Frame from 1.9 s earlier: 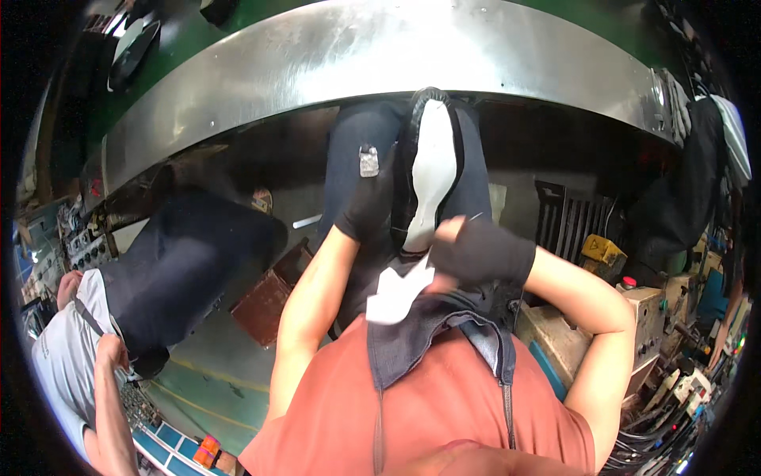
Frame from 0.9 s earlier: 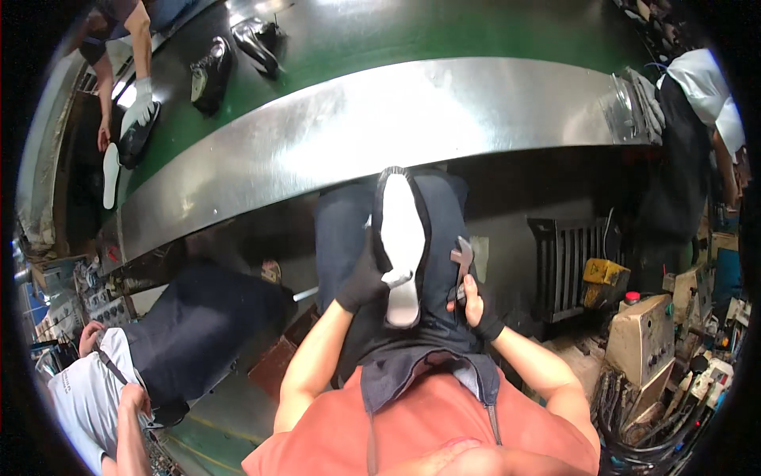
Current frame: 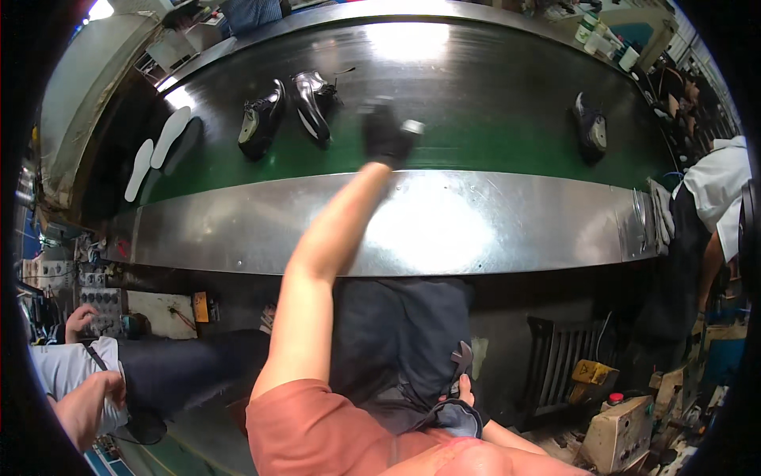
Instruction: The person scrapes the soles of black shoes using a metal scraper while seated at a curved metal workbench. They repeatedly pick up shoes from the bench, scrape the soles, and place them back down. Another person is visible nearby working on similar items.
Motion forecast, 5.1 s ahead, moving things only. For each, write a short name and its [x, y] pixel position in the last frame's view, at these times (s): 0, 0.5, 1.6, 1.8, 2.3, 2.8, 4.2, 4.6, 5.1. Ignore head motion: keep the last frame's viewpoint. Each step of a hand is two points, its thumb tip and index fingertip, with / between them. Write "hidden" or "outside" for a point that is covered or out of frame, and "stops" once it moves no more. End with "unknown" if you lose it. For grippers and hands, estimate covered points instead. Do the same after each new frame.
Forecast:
metal lasting pliers (scraper tool): [461, 367] [458, 370] [442, 332] [457, 322] [410, 353] [400, 347] [423, 350] [416, 354] [410, 343]
black shoe with white sole: [313, 105] [340, 89] [390, 374] [392, 379] [390, 372] [387, 368] [379, 369] stops
left hand: [414, 127]/[387, 105] [342, 125]/[326, 93] [406, 375]/[392, 316] [407, 334]/[411, 303] [369, 290]/[421, 295] [395, 326]/[408, 307] [384, 315]/[408, 313] [388, 324]/[405, 323] [388, 318]/[406, 316]
right hand: [462, 374]/[441, 397] [458, 381]/[441, 397] [451, 348]/[435, 352] [463, 339]/[441, 349] [421, 366]/[400, 368] [406, 367]/[402, 372] [429, 363]/[405, 368] [424, 364]/[409, 377] [411, 371]/[408, 374]

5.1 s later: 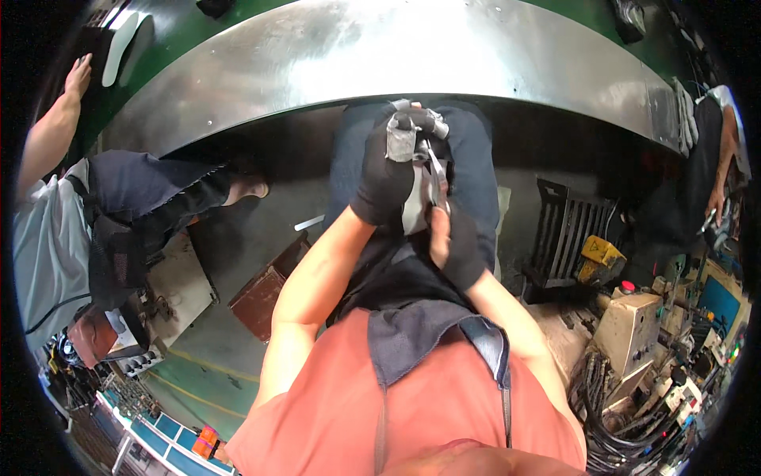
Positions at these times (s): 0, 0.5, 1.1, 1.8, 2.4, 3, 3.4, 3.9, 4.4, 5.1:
metal lasting pliers (scraper tool): [435, 178] [440, 200] [449, 183] [457, 165] [451, 192] [435, 216] [466, 225] [441, 238] [485, 232] [454, 218]
black shoe with white sole: [420, 178] [420, 191] [423, 273] [423, 191] [434, 180] [428, 179] [433, 183] [434, 183] [393, 201] [439, 157]
left hand: [418, 130]/[439, 133] [405, 146]/[438, 150] [403, 256]/[420, 223] [412, 177]/[397, 156] [431, 210]/[406, 168] [436, 190]/[395, 151] [407, 229]/[404, 214] [439, 254]/[409, 203] [410, 192]/[371, 145] [401, 179]/[405, 159]
right hand: [439, 214]/[434, 220] [446, 225]/[430, 250] [436, 288]/[435, 286] [468, 169]/[450, 201] [471, 206]/[488, 199] [471, 237]/[496, 216] [478, 241]/[482, 250] [461, 254]/[475, 243] [491, 256]/[496, 266] [471, 227]/[487, 235]

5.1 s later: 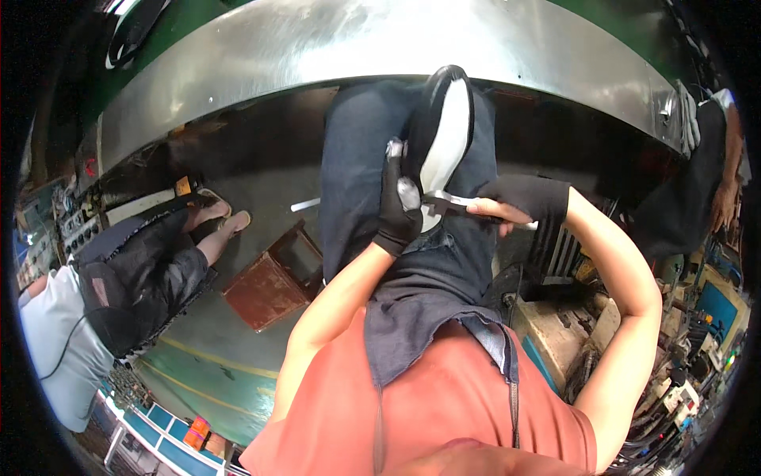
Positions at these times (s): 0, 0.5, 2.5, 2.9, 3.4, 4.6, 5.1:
metal lasting pliers (scraper tool): [454, 205] [447, 180] [447, 158] [480, 177] [477, 178] [492, 170] [500, 171]
black shoe with white sole: [440, 143] [426, 145] [432, 153] [511, 22] hidden hidden hidden
black shoe with white sole: hidden hidden outside outside outside outside [376, 170]
left hand: [400, 164]/[405, 145] [399, 151]/[425, 145] [440, 189]/[422, 133] [532, 2]/outside [425, 10]/[423, 3] outside [388, 130]/[388, 93]
right hand: [472, 213]/[488, 223] [468, 196]/[477, 203] [457, 184]/[462, 200] [490, 188]/[458, 208] [490, 187]/[459, 212] [504, 179]/[472, 213] [511, 178]/[475, 204]

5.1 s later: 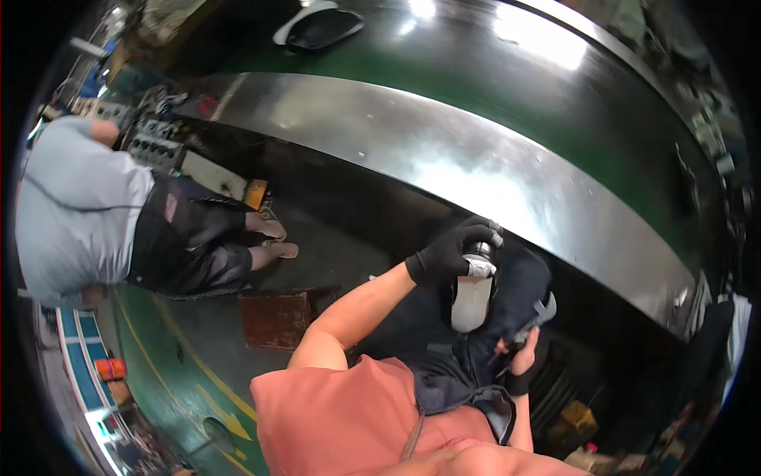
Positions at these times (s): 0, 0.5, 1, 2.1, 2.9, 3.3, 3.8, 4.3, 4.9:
metal lasting pliers (scraper tool): [534, 321] [502, 309] [512, 310] hidden [513, 299] [514, 311] [503, 309] [496, 327] [506, 343]
black shoe with white sole: [473, 289] [516, 304] [517, 301] [495, 332] [493, 307] [492, 307] [500, 296] [500, 302] [500, 307]
left hand: [484, 264]/[495, 239] [514, 243]/[525, 266] [521, 250]/[527, 267] [473, 326]/[495, 300] [484, 296]/[479, 267] [483, 328]/[468, 292] [491, 295]/[479, 264] [476, 339]/[468, 289] [472, 356]/[467, 312]
right hand: [539, 329]/[504, 340] [505, 329]/[480, 321] [512, 325]/[493, 341] [456, 380]/[458, 367] [519, 311]/[495, 329] [521, 325]/[509, 335] [517, 329]/[525, 332] [502, 351]/[507, 347] [503, 358]/[505, 365]

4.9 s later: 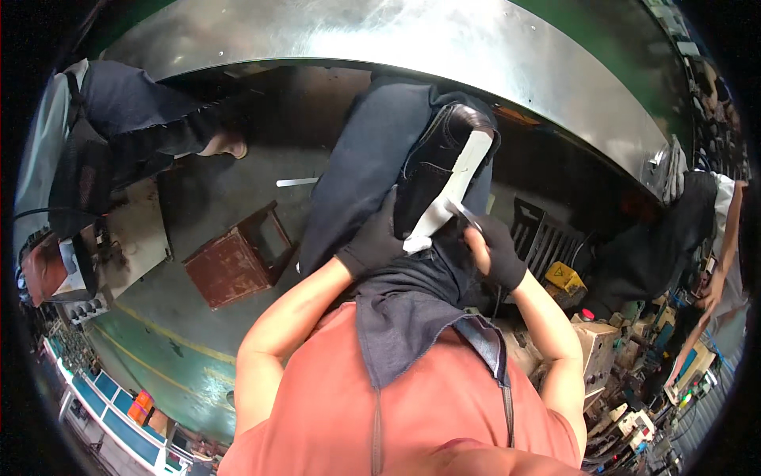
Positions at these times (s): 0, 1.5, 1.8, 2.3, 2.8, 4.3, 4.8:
metal lasting pliers (scraper tool): [465, 215] [389, 262] [455, 226] [463, 214] [454, 212] hidden hidden
black shoe with white sole: [445, 173] [422, 147] [429, 154] [418, 163] [575, 16] [598, 12] [598, 12]
left hand: [427, 240]/[407, 187] [414, 168]/[411, 142] [410, 159]/[406, 139] [430, 201]/[412, 132] [604, 37]/[603, 34] outside outside
right hand: [466, 235]/[470, 243] [435, 249]/[450, 235] [472, 248]/[490, 242] [465, 228]/[457, 245] [462, 226]/[446, 242] unknown

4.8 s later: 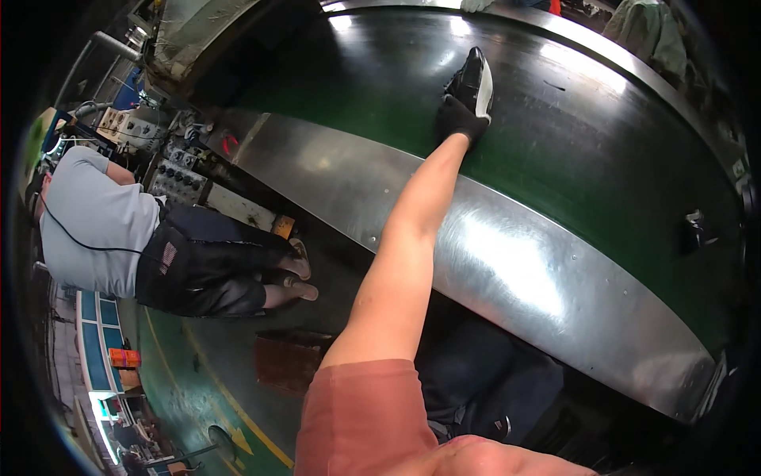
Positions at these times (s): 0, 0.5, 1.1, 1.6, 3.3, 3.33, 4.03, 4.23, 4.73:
metal lasting pliers (scraper tool): hidden [507, 432] [496, 418] [504, 407] [492, 398] [490, 395] [475, 416] [470, 423] [515, 396]
black shoe with white sole: [471, 88] [467, 325] [490, 405] [494, 404] [488, 397] [488, 395] [447, 440] [476, 383] [482, 394]
left hand: [489, 121]/[455, 102] [468, 320]/[491, 271] [523, 371]/[534, 380] [529, 384]/[535, 384] [507, 385]/[521, 385] [506, 386]/[520, 385] [431, 423]/[463, 403] [460, 385]/[480, 375] [476, 414]/[473, 367]

